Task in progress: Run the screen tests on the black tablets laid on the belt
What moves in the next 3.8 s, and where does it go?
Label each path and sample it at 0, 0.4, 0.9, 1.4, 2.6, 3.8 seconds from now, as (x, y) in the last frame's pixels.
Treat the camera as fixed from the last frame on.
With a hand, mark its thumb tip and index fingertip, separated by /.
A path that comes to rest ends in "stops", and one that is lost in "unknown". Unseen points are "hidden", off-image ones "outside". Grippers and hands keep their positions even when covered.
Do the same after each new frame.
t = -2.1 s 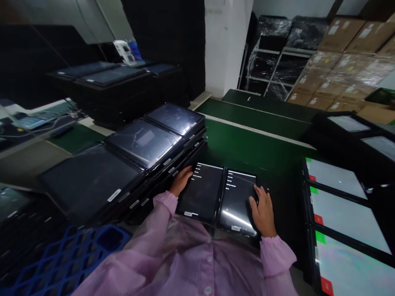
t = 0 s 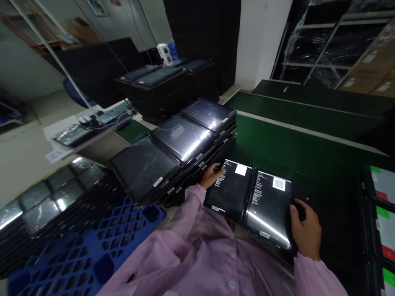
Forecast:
left hand: (224, 170)/(222, 165) (223, 162)/(223, 167) (220, 163)/(222, 166) (218, 166)/(221, 165) (219, 168)/(221, 165) (211, 180)/(214, 178)
right hand: (292, 206)/(295, 200) (294, 191)/(296, 185) (295, 191)/(295, 184) (291, 189)/(294, 185) (282, 191)/(289, 182) (300, 217)/(287, 215)

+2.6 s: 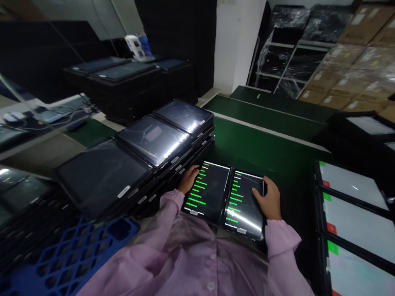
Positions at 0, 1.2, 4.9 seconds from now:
black tray with two tablets: (227, 197) (228, 198) outside
left hand: (198, 170)/(200, 167) (189, 184)/(193, 181) (269, 185)/(267, 180)
right hand: (255, 187)/(262, 178) (269, 209)/(260, 209) (266, 228)/(267, 227)

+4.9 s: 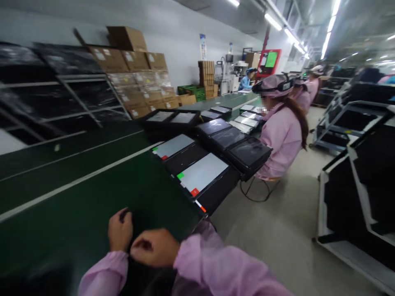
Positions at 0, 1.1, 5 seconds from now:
right hand: (134, 251)/(137, 248) (120, 246)/(134, 240) (156, 200)/(158, 188)

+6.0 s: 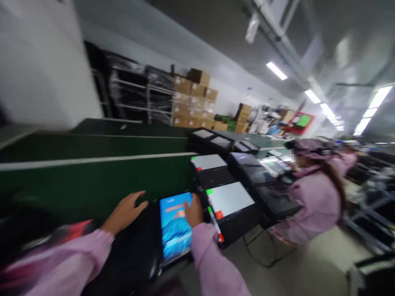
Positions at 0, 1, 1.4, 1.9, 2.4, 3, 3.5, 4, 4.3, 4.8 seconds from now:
black tray with three tablets: (133, 243) (122, 250) (124, 247) (123, 251) (127, 246) stops
right hand: (187, 205)/(190, 198) (189, 220)/(202, 210) (198, 225)/(203, 219) (191, 238)/(204, 220) (187, 231)/(200, 216) (187, 228)/(199, 216) (192, 226)/(201, 216) (193, 226)/(203, 218) outside/(135, 279) (113, 295)/(110, 276)

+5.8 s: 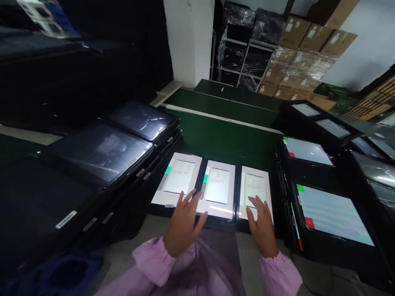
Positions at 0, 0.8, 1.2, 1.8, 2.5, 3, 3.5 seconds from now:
left hand: (205, 213)/(205, 194) (216, 214)/(220, 198) (220, 216)/(225, 199) (220, 215)/(225, 200) (179, 205)/(178, 192) (172, 201)/(170, 186) (176, 204)/(180, 191)
right hand: (249, 209)/(250, 199) (253, 211)/(255, 200) (267, 211)/(269, 203) (259, 211)/(261, 201) (261, 209)/(263, 200) (259, 211)/(262, 201) (183, 263)/(181, 270)

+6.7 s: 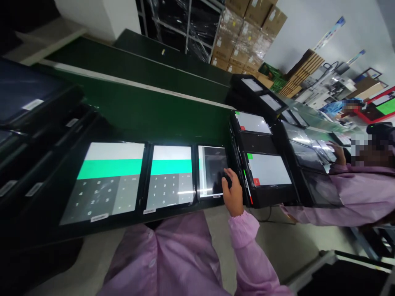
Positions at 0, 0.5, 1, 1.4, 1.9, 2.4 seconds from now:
right hand: (224, 179)/(227, 169) (223, 180)/(226, 170) (195, 179)/(193, 167) (190, 172)/(186, 164) (181, 183)/(177, 173) (185, 173)/(182, 165)

